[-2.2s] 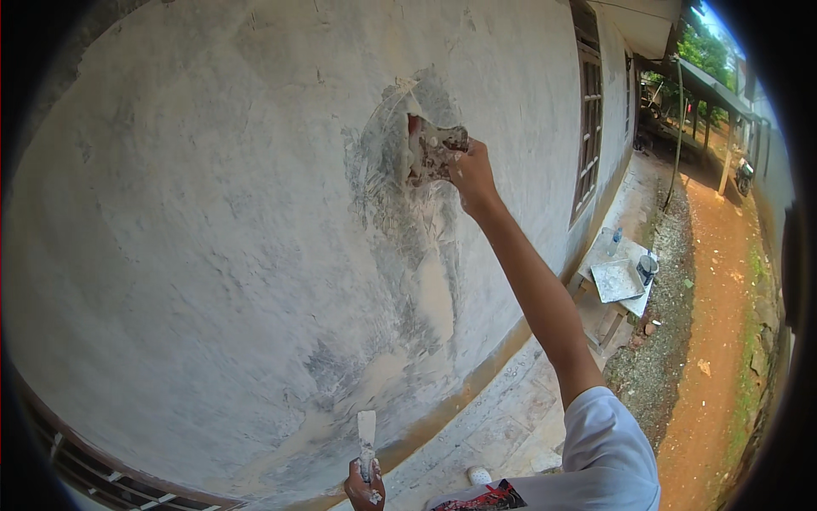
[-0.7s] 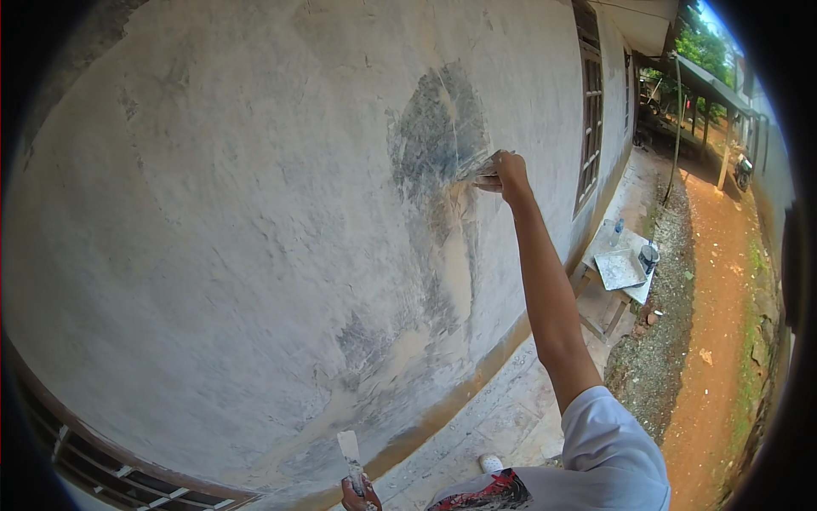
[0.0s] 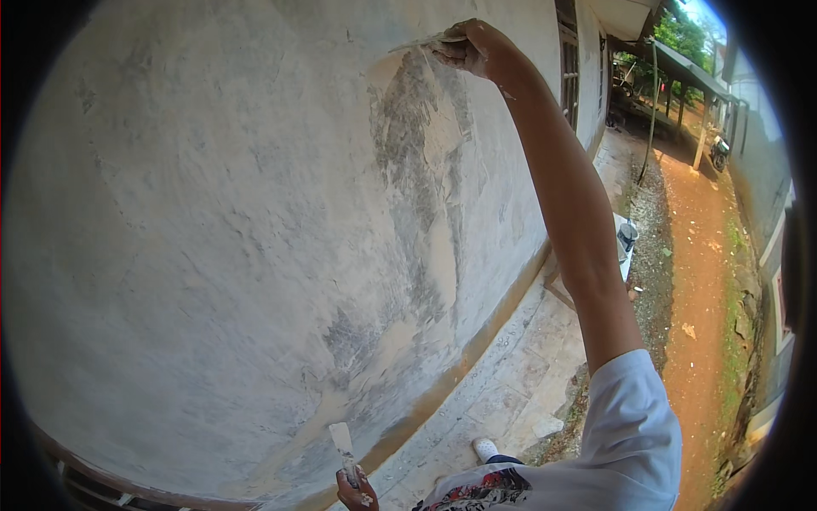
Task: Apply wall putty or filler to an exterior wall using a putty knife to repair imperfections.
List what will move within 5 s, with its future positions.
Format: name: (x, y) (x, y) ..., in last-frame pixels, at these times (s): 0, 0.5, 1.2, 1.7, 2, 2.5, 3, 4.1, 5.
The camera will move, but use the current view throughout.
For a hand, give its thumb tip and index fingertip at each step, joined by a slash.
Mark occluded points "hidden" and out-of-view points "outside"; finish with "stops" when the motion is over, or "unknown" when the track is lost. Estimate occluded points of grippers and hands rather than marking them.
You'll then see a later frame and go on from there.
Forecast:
wide red putty scraper: (428, 45) (448, 167) (465, 75) (460, 102) (456, 71) (408, 116) (449, 119) (459, 161) (398, 206)
narrow putty knife: (345, 450) (343, 448) (348, 441) (342, 447) (347, 441) (345, 443) (353, 445) (360, 441) (363, 439)
left hand: (357, 471)/(354, 469) (357, 468)/(356, 472) (357, 466)/(357, 466) (348, 469)/(356, 471) (360, 468)/(353, 459) (355, 464)/(354, 459) (363, 469)/(359, 465) (358, 467)/(364, 459) (370, 463)/(371, 466)
right hand: (458, 30)/(449, 34) (460, 159)/(452, 155) (479, 77)/(465, 74) (469, 100)/(458, 103) (471, 73)/(460, 74) (414, 141)/(417, 141) (450, 133)/(449, 132) (464, 175)/(465, 176) (417, 221)/(417, 215)

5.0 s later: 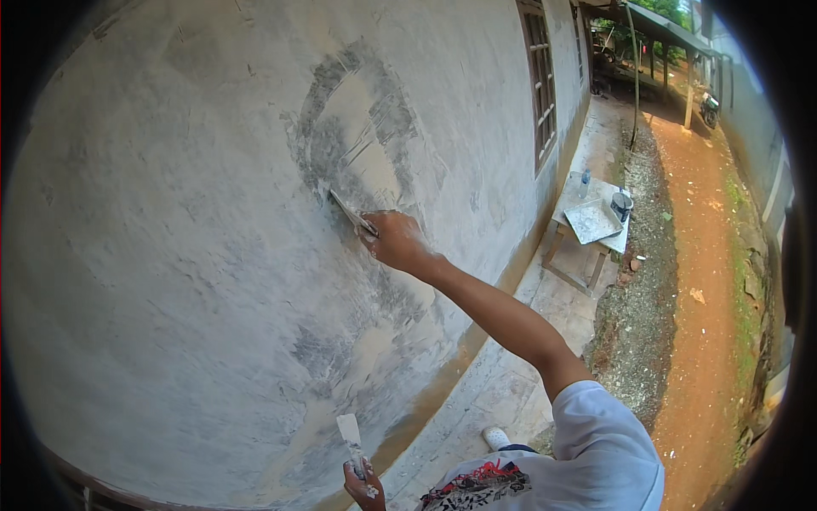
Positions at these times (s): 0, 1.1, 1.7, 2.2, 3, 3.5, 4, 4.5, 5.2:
wide red putty scraper: (354, 216) (405, 228) (404, 205) (385, 99) (430, 181) (360, 82) (396, 290) (408, 310) (413, 389)
narrow putty knife: (352, 442) (357, 445) (347, 452) (351, 433) (342, 448) (354, 426) (378, 390) (380, 396) (364, 393)
left hand: (359, 465)/(361, 467) (370, 465)/(370, 470) (360, 471)/(360, 474) (360, 451)/(361, 457) (357, 464)/(357, 468) (364, 448)/(364, 451) (381, 431)/(380, 426) (385, 433)/(383, 428) (371, 429)/(372, 423)
right hand: (374, 228)/(375, 221) (412, 231)/(406, 229) (417, 201)/(408, 197) (402, 103)/(385, 105) (439, 171)/(433, 172) (392, 82)/(374, 82) (413, 302)/(409, 269) (431, 330)/(427, 283) (425, 399)/(415, 381)

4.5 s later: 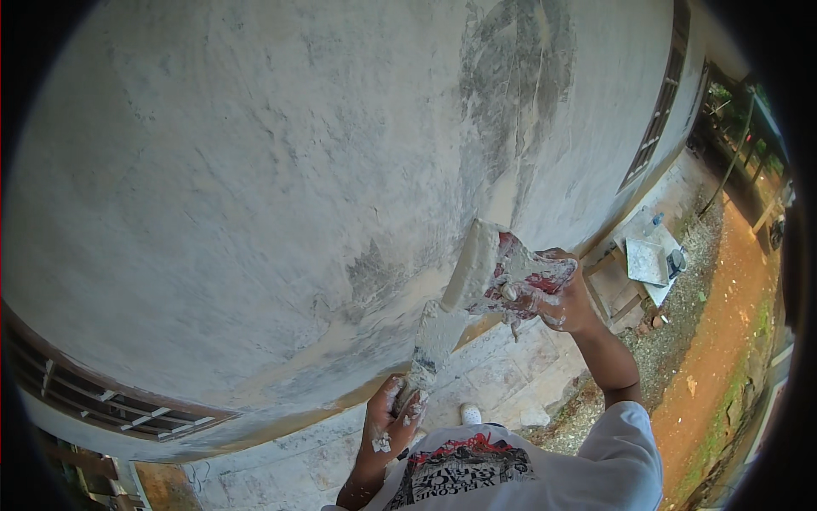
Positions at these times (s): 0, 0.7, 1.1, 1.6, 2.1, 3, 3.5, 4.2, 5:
wide red putty scraper: (500, 273) (463, 356) (463, 341) (504, 312) (524, 175) (543, 35) (515, 77) (546, 169) (534, 7)
narrow putty knife: (429, 354) (417, 347) (423, 344) (428, 374) (373, 381) (385, 371) (362, 381) (366, 382) (366, 372)
left hand: (420, 396)/(419, 389) (410, 389)/(413, 382) (421, 380)/(417, 370) (424, 411)/(420, 396) (379, 407)/(376, 410) (385, 397)/(383, 398) (372, 404)/(369, 406) (371, 406)/(369, 408) (369, 398)/(367, 401)
right hand: (515, 304)/(533, 255) (471, 372)/(468, 349) (475, 358)/(474, 349) (520, 319)/(513, 307) (543, 181)/(532, 179) (573, 40)/(564, 38) (542, 67)/(535, 66) (554, 167)/(545, 167) (561, 10)/outside

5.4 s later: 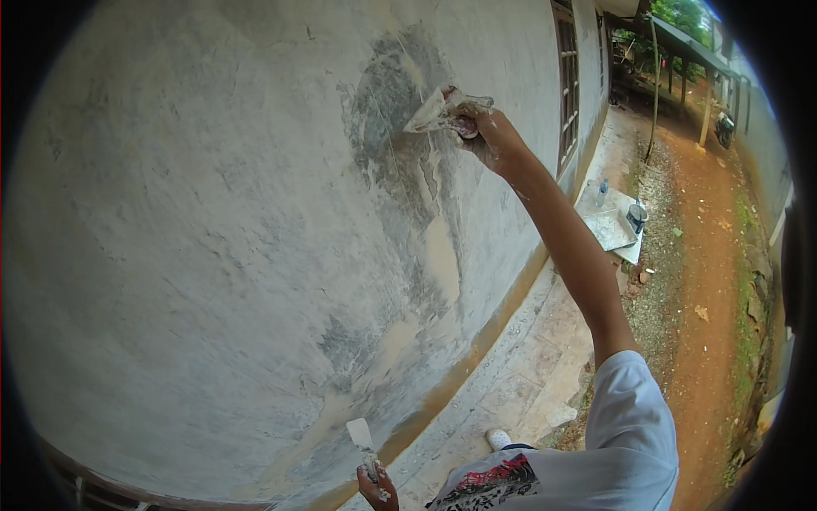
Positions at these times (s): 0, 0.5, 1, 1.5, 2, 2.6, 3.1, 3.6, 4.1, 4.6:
wide red putty scraper: (442, 112) (457, 177) (427, 212) (401, 242) (408, 251) (425, 244) (416, 274) (440, 218) (404, 94) (443, 240)
right hand: (466, 104)/(453, 109) (461, 191)/(464, 190) (437, 230)/(436, 219) (414, 268)/(410, 249) (419, 272)/(418, 257) (434, 263)/(431, 245) (433, 290)/(430, 282) (448, 208)/(442, 210) (427, 85)/(418, 87) (450, 237)/(443, 234)

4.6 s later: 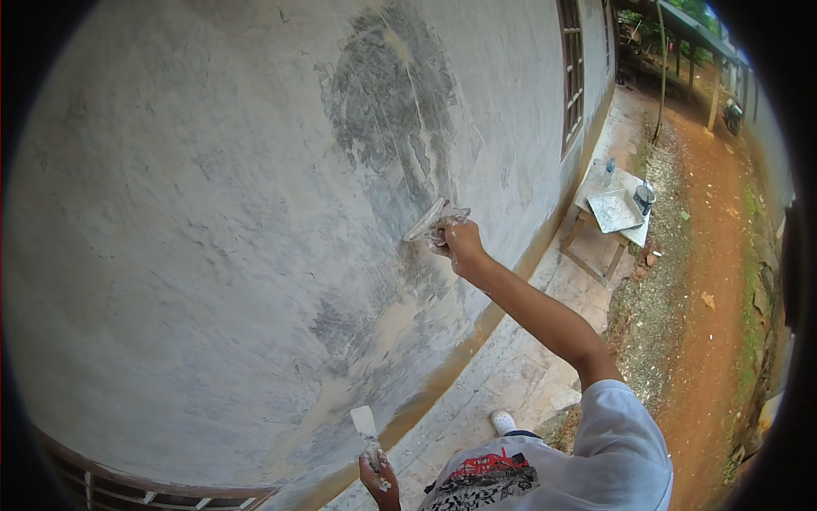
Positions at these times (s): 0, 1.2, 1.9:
wide red putty scraper: (434, 221) (452, 190) (364, 64)
narrow putty knife: (368, 434) (372, 428) (383, 388)
left hand: (379, 454)/(378, 457) (383, 448)/(383, 451) (388, 419)/(391, 421)
right hand: (441, 217)/(434, 214) (464, 187)/(457, 185) (391, 64)/(377, 63)

